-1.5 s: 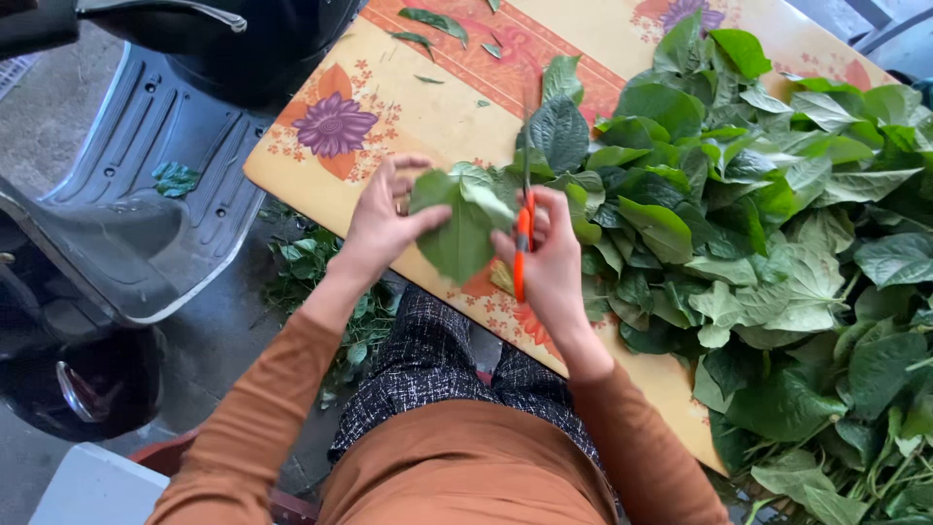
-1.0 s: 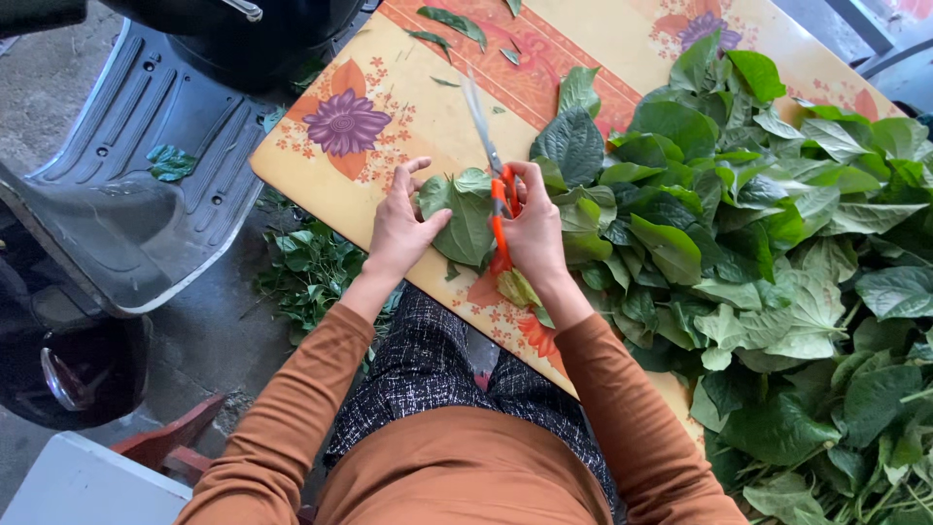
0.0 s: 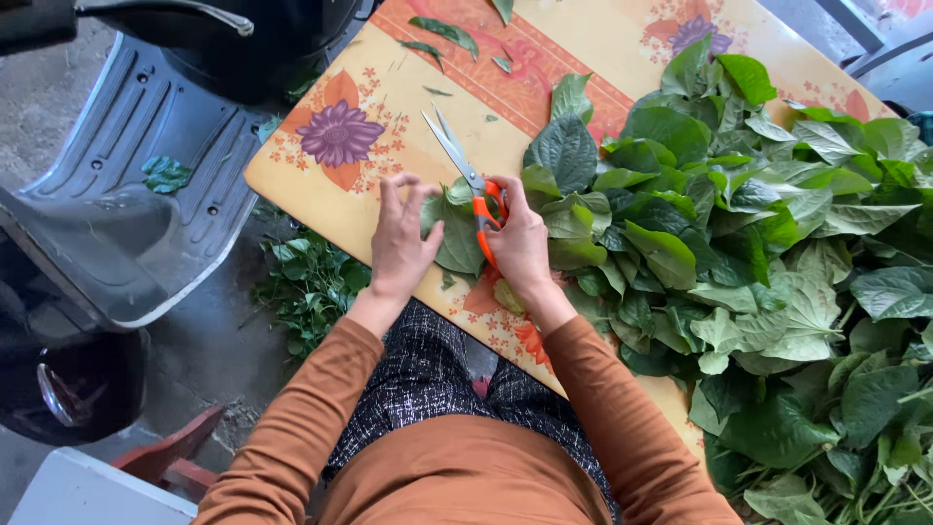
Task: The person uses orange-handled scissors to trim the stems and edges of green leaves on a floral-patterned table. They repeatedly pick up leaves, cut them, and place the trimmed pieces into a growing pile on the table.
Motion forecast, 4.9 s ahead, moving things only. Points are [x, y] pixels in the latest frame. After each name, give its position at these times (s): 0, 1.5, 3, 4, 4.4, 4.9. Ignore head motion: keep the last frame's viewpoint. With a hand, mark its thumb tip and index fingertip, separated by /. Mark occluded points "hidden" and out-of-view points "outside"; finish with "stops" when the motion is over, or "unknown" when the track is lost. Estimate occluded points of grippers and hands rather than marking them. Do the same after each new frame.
orange-handled scissors: [478, 190] [648, 321] [543, 249] [488, 205] [485, 204] [503, 204]
dark green heart-shaped leaf: [561, 153] [560, 147] [490, 278] [461, 233] [459, 232] hidden
left hand: [436, 225]/[437, 194] [520, 163]/[534, 153] [475, 276]/[462, 249] [443, 211]/[426, 179] [443, 213]/[434, 196] [445, 214]/[441, 200]
right hand: [485, 226]/[488, 180] [610, 337]/[643, 313] [507, 273]/[536, 242] [493, 237]/[503, 208] [488, 235]/[501, 206] [487, 235]/[512, 210]

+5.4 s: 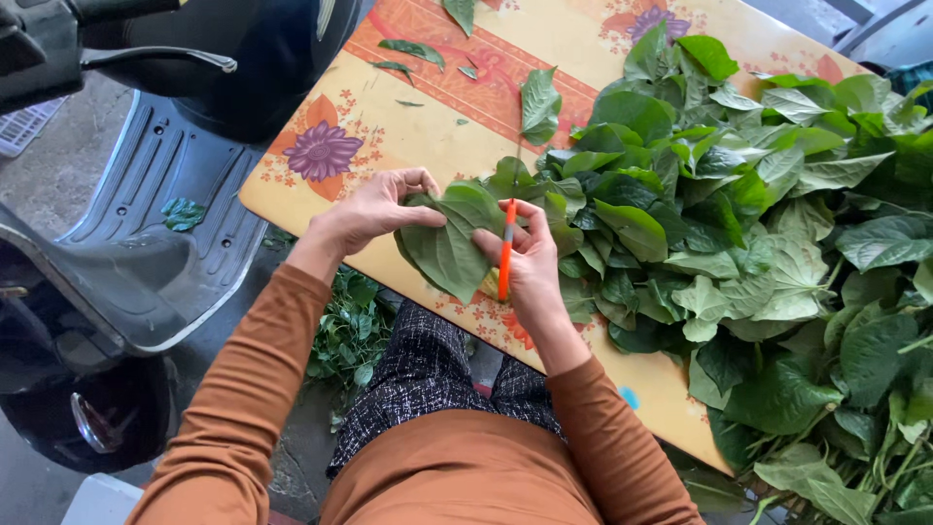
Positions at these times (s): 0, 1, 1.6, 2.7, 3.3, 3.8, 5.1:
orange-handled scissors: [512, 211] [523, 299] [511, 281] [524, 268] [544, 222] [566, 213] [519, 286]
stack of heart-shaped green leaves: [452, 238] [443, 181] [454, 194] [474, 221] [480, 283] [475, 215] [465, 183]
left hand: [449, 225]/[443, 202] [441, 187]/[425, 162] [451, 195]/[439, 175] [471, 227]/[466, 208] [477, 283]/[494, 247] [489, 239]/[483, 210] [476, 207]/[471, 182]
right hand: [469, 235]/[499, 203] [509, 324]/[504, 284] [494, 297]/[491, 273] [502, 280]/[504, 268] [500, 261]/[512, 230] [506, 224]/[546, 206] [498, 309]/[505, 290]

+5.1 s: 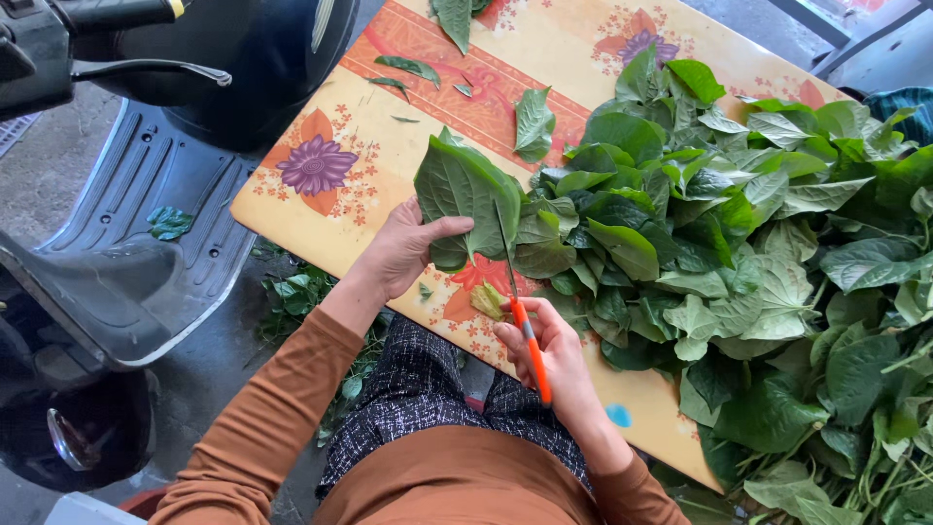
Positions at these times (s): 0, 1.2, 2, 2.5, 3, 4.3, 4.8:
orange-handled scissors: [518, 303] [530, 312] [543, 324] [552, 333] [504, 326] [552, 245] [498, 219]
stack of heart-shaped green leaves: [465, 200] [440, 19] [448, 18] stops
pale curled green leaf: [534, 122] [534, 122] [534, 122] [539, 129] [440, 95] [508, 287] [471, 267]
left hand: [476, 224]/[471, 200] [436, 29]/[441, 39] [481, 21]/[489, 27] [543, 117]/[529, 78] [428, 88]/[419, 83] [496, 274]/[504, 263] [461, 254]/[451, 238]
right hand: [497, 326]/[503, 307] [511, 342]/[510, 302] unknown

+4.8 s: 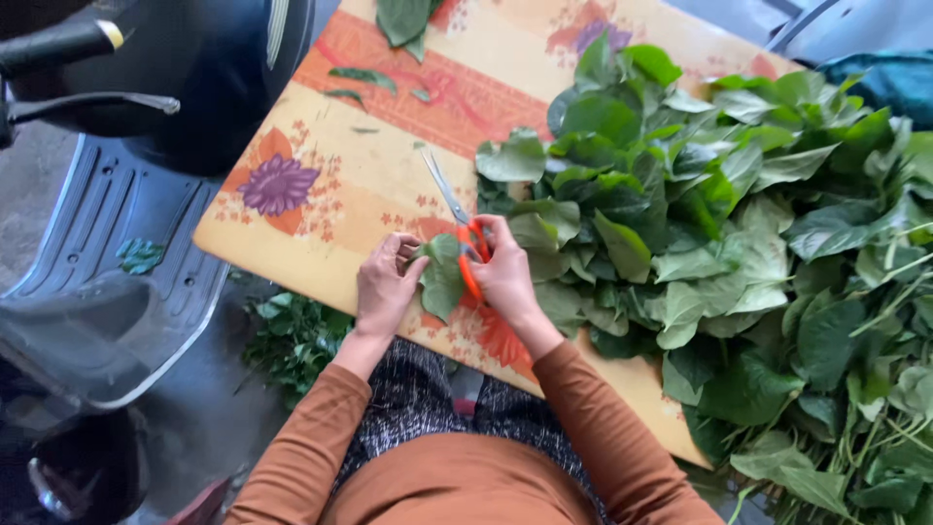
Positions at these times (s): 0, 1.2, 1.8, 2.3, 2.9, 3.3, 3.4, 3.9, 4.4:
orange-handled scissors: [464, 223] [487, 271] [444, 221] [441, 220] [604, 282] [571, 247] [548, 232] [467, 217] [454, 211]
pale curled green leaf: [442, 274] [426, 255] hidden hidden hidden hidden hidden hidden hidden
light green veined leaf: [510, 156] [446, 309] [419, 264] [428, 266] [446, 278] [446, 278] hidden hidden hidden
green heart-shaped leaf: hidden [528, 249] [528, 249] [528, 249] [528, 249] [499, 264] [489, 279] [426, 269] [422, 264]
left hand: [430, 262]/[418, 247] [426, 306]/[401, 301] [410, 261]/[393, 244] [412, 262]/[412, 253] [521, 240]/[539, 219] [483, 241]/[481, 237] [462, 253]/[461, 252] [405, 262]/[391, 247] [406, 257]/[393, 241]
right hand: [463, 255]/[474, 221] [463, 295]/[485, 254] [447, 254]/[458, 223] [448, 253]/[460, 222] [571, 264]/[616, 246] [531, 259]/[573, 225] [514, 256]/[544, 224] [446, 251]/[471, 213] [455, 244]/[470, 213]

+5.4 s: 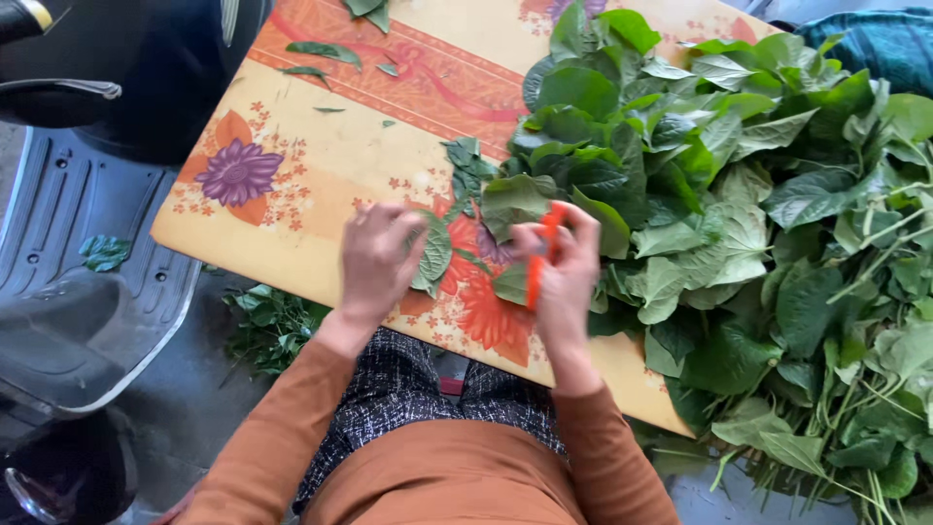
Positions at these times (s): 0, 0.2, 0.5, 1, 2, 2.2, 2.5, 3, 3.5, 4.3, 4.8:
orange-handled scissors: [547, 236] [599, 258] [590, 237] [446, 211] [428, 194] [427, 194] [432, 193] [434, 204] [649, 259] [515, 258] [428, 193]
olive green leaf: [516, 204] [526, 205] [511, 226] [407, 276] [405, 256] [410, 257] [414, 257] [409, 246] hidden hidden hidden
grey-green pointed leaf: [512, 284] [512, 284] [512, 284] [512, 284] [512, 284] [512, 284] [512, 284] [512, 284] [512, 284] [468, 280] [403, 252]
left hand: [432, 230]/[430, 223] [502, 201]/[495, 191] [490, 223]/[484, 217] [383, 264]/[384, 269] [384, 250]/[389, 249] [407, 257]/[408, 244] [416, 275]/[414, 243] [421, 287]/[421, 241] [474, 283]/[476, 258] [463, 289]/[434, 279] [388, 248]/[356, 234]
right hand: [506, 228]/[548, 202] [566, 241]/[608, 223] [555, 228]/[605, 200] [427, 245]/[450, 205] [434, 229]/[445, 196] [435, 230]/[445, 196] [434, 229]/[447, 195] [422, 242]/[439, 208] [614, 245]/[655, 219] [481, 279]/[511, 242] [419, 233]/[436, 196]

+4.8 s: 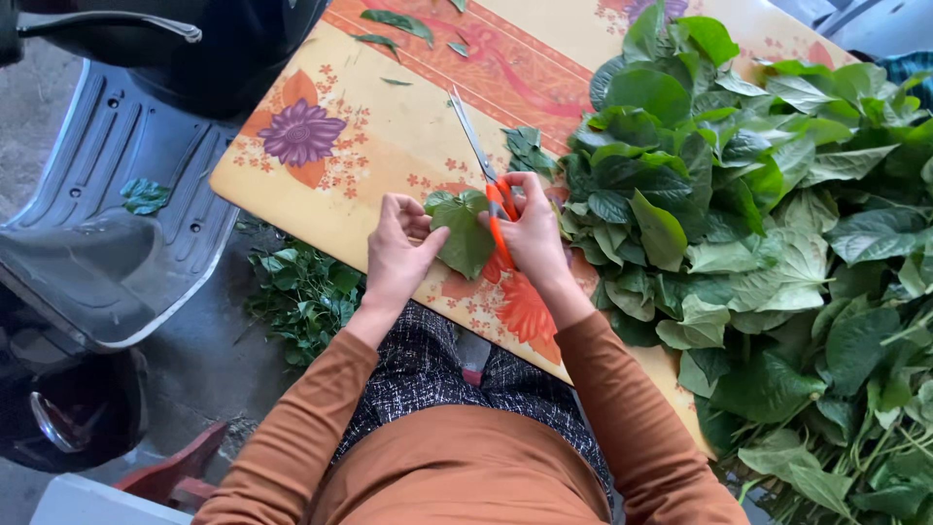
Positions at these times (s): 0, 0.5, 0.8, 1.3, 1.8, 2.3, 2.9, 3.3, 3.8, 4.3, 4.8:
orange-handled scissors: [491, 181] [481, 182] [479, 179] [569, 205] [781, 300] [613, 216] [587, 230] [809, 322] [749, 303] [566, 240] [513, 198]
grey-green pointed leaf: [462, 236] [460, 239] [462, 241] [482, 232] [464, 223] [464, 223] [464, 223] [464, 223] [464, 223] [464, 223] hidden
bright green folded leaf: [659, 232] [659, 232] [659, 232] [659, 232] [657, 238] [545, 256] [391, 358] hidden hidden hidden hidden
broad green pointed leaf: hidden hidden hidden hidden hidden hidden hidden [652, 307] [637, 248] [484, 287] [461, 241]
left hand: [445, 231]/[416, 212] [437, 232]/[423, 206] [441, 231]/[447, 222] [478, 256]/[476, 225] [635, 230]/[635, 218] [530, 269]/[533, 223] [357, 314]/[359, 279] [655, 326]/[661, 301] [617, 249]/[607, 236] [483, 265]/[471, 235] [445, 226]/[431, 197]
right hand: [477, 220]/[498, 185] [474, 216]/[495, 185] [473, 214]/[494, 184] [543, 222]/[581, 193] [723, 277]/[814, 261] [574, 228]/[610, 201] [556, 256]/[587, 232] [778, 285]/[834, 285] [733, 277]/[741, 266] [521, 267]/[553, 231] [487, 225]/[518, 186]

